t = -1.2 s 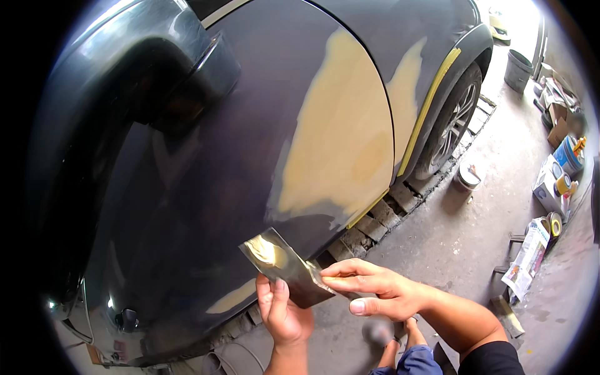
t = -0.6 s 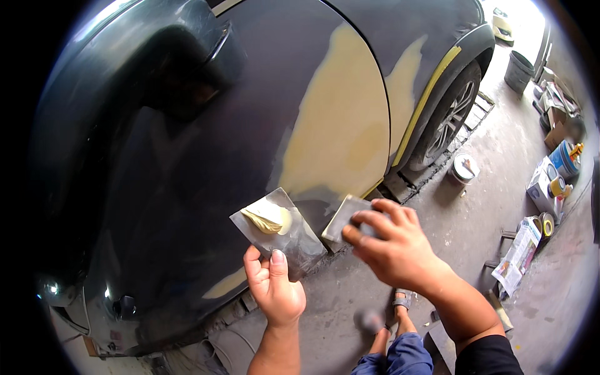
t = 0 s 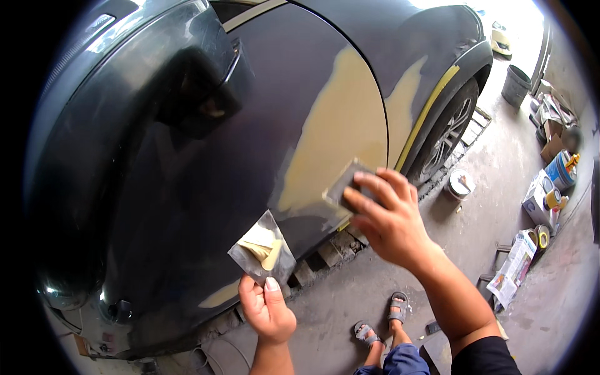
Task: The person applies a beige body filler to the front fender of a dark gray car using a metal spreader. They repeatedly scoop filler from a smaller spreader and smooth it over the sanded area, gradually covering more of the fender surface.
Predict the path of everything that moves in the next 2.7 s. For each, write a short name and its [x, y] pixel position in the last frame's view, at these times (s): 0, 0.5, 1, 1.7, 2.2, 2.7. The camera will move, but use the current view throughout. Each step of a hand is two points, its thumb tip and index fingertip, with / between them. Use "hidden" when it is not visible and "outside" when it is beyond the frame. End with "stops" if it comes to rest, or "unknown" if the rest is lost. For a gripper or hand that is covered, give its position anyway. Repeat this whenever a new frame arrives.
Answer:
metal spreader with a blob of beige filler: [262, 250] [297, 294] [301, 292] [300, 292] [301, 291] [307, 287]
flat rectangular metal spreader: [352, 188] [325, 144] [325, 159] [345, 133] [349, 113] [359, 92]
left hand: [274, 286]/[259, 263] [297, 311]/[287, 290] [299, 310]/[291, 288] [299, 311]/[291, 289] [300, 310]/[292, 287] [304, 307]/[295, 283]
right hand: [358, 224]/[345, 200] [330, 173]/[303, 151] [325, 188]/[301, 165] [353, 162]/[330, 137] [360, 142]/[334, 118] [373, 132]/[348, 106]

